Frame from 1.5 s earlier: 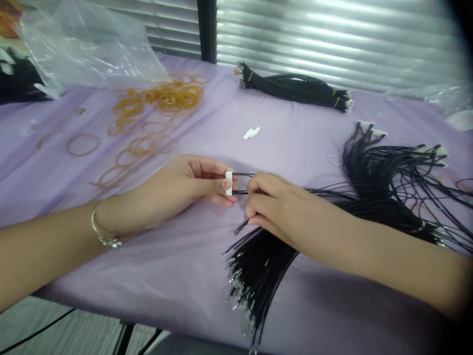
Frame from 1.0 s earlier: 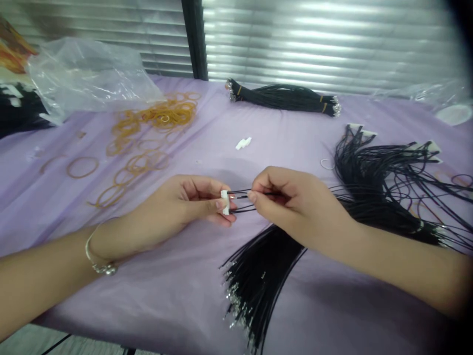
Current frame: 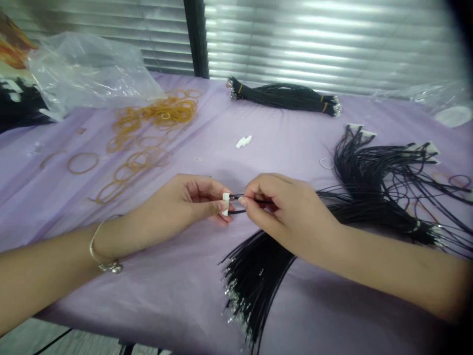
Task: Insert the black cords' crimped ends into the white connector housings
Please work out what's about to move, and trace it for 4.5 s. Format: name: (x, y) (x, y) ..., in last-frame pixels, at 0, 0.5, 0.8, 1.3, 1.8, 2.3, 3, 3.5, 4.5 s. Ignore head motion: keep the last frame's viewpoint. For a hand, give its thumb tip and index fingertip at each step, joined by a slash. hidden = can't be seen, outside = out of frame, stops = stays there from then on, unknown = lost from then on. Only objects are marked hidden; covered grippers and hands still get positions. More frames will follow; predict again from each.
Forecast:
white connector housing: (225, 204) (224, 202) (222, 204) (222, 207) (226, 209) (223, 185) (220, 196) (224, 208) (223, 209)
black cord with crimped end: (255, 201) (249, 195) (248, 196) (248, 197) (245, 203) (254, 177) hidden hidden hidden
black cord with crimped end: hidden hidden hidden hidden hidden hidden (240, 234) (252, 209) (251, 209)
left hand: (234, 208)/(236, 209) (233, 204)/(236, 206) (233, 206)/(234, 205) (230, 211)/(232, 213) (233, 214)/(238, 220) (227, 197)/(238, 181) (226, 197)/(218, 209) (233, 215)/(241, 217) (232, 214)/(236, 216)
right hand: (245, 203)/(248, 206) (246, 201)/(245, 202) (245, 195)/(245, 200) (246, 197)/(250, 202) (239, 207)/(241, 213) (251, 246)/(248, 253) (248, 233)/(251, 237) (256, 210)/(256, 218) (254, 212)/(257, 221)

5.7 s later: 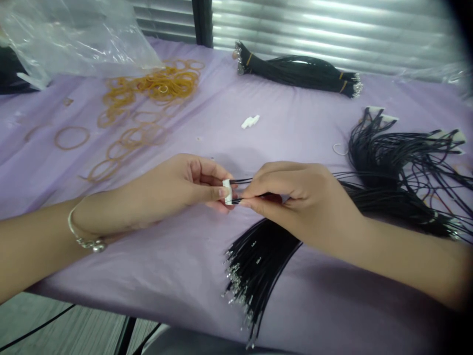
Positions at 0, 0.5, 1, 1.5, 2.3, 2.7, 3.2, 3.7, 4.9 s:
white connector housing: (227, 192) (228, 191) (228, 192) (229, 192) (228, 189) (228, 190) (228, 192) (228, 194) (228, 203)
black cord with crimped end: hidden hidden hidden hidden (245, 229) (261, 181) (259, 183) (259, 186) (256, 194)
left hand: (236, 200)/(241, 201) (235, 196)/(240, 198) (237, 198)/(246, 202) (240, 196)/(247, 197) (240, 192)/(241, 199) (241, 195)/(244, 197) (243, 192)/(246, 197) (241, 197)/(249, 202) (239, 205)/(245, 210)
right hand: (251, 198)/(243, 208) (262, 200)/(251, 204) (258, 204)/(255, 214) (256, 209)/(252, 210) (257, 224)/(255, 226) (267, 183)/(265, 189) (258, 182)/(259, 193) (255, 188)/(256, 197) (245, 197)/(246, 201)

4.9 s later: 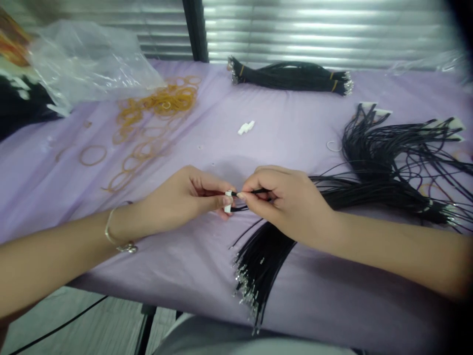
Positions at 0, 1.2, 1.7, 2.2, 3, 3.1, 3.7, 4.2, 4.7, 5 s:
white connector housing: (228, 202) (227, 188) (231, 198) (231, 201) (224, 195) (232, 189) hidden hidden hidden hidden
left hand: (238, 204)/(243, 207) (234, 189)/(229, 180) (238, 198)/(235, 192) (239, 202)/(237, 197) (232, 192)/(233, 182) (230, 192)/(239, 170) unknown
right hand: (243, 196)/(245, 199) (268, 200)/(265, 199) (262, 193)/(258, 196) (260, 198)/(256, 200) (261, 198)/(252, 156) (261, 197)/(259, 177) outside (431, 128)/outside (249, 131)/(242, 128) (246, 133)/(245, 144)

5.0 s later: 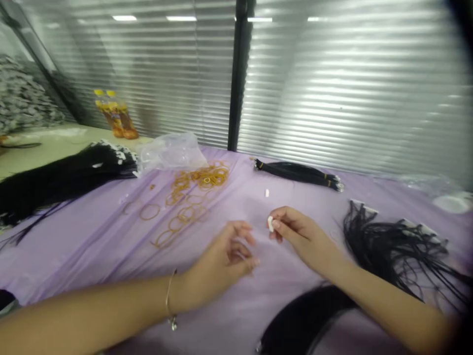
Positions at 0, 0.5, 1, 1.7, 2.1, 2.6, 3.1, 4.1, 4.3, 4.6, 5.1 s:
white connector housing: (271, 224) (267, 267) (254, 284) (265, 283) (270, 270) (272, 268) (271, 271) (271, 272) (271, 272) (270, 273) (272, 276)
black cord with crimped end: hidden hidden hidden (270, 331) (274, 295) (278, 284) (278, 281) (273, 284) (276, 277) (275, 280) (275, 282)
left hand: (259, 265)/(252, 242) (261, 267)/(269, 256) (264, 258)/(270, 253) (268, 269)/(273, 263) (265, 266)/(270, 258) (264, 264)/(266, 256) (263, 268)/(266, 261) (264, 268)/(267, 264) (266, 268)/(267, 264) (265, 270)/(267, 265) (268, 275)/(269, 270)
right hand: (270, 223)/(268, 227) (261, 266)/(259, 262) (268, 279)/(265, 275) (275, 321)/(279, 327) (276, 306)/(269, 302) (276, 288)/(279, 293) (278, 283)/(282, 289) (270, 287)/(272, 295) (274, 283)/(272, 284) (274, 285)/(270, 286) (277, 287)/(271, 285)

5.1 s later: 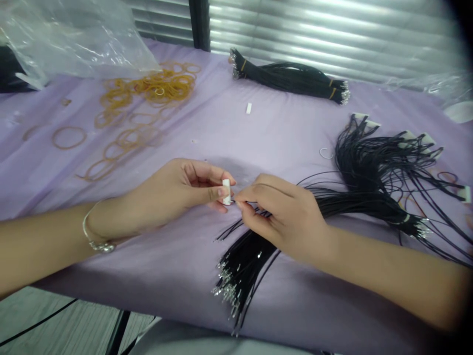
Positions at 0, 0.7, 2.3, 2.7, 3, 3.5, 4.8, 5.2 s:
black cord with crimped end: (242, 202) (240, 200) (241, 201) (231, 204) (235, 203) (238, 195) (236, 194) (233, 195)
right hand: (244, 207)/(238, 206) (240, 207)/(230, 197) (240, 203)/(240, 212) (242, 208)/(236, 211) (243, 209)/(237, 210) (248, 211)/(241, 204) (248, 198)/(246, 202) (248, 198)/(244, 205)

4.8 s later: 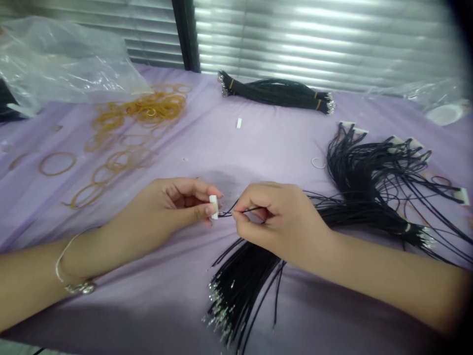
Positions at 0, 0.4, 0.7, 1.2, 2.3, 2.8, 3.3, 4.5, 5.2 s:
white connector housing: (214, 206) (214, 207) (217, 212) (212, 205) (211, 204) (211, 206) (212, 208) (212, 216) (214, 217)
black cord with crimped end: (228, 215) (225, 216) (226, 221) (227, 216) (229, 215) (226, 217) (229, 220) (228, 226) hidden
black cord with crimped end: (242, 210) (239, 212) (231, 230) (239, 211) (230, 210) (226, 213) (231, 217) (228, 223) hidden
black cord with crimped end: hidden hidden hidden hidden hidden (231, 224) (243, 202) (236, 207) (232, 208)
left hand: (219, 209)/(223, 202) (219, 210)/(223, 201) (223, 216)/(228, 211) (218, 208)/(223, 204) (220, 210)/(220, 205) (218, 211)/(222, 205) (218, 211)/(221, 208) (219, 217)/(222, 212) (221, 220)/(223, 218)
right hand: (241, 218)/(239, 222) (241, 217)/(237, 225) (242, 225)/(235, 228) (241, 215)/(239, 219) (237, 250)/(243, 254) (245, 227)/(239, 236) (243, 200)/(250, 211) (236, 209)/(236, 217) (231, 212)/(232, 218)

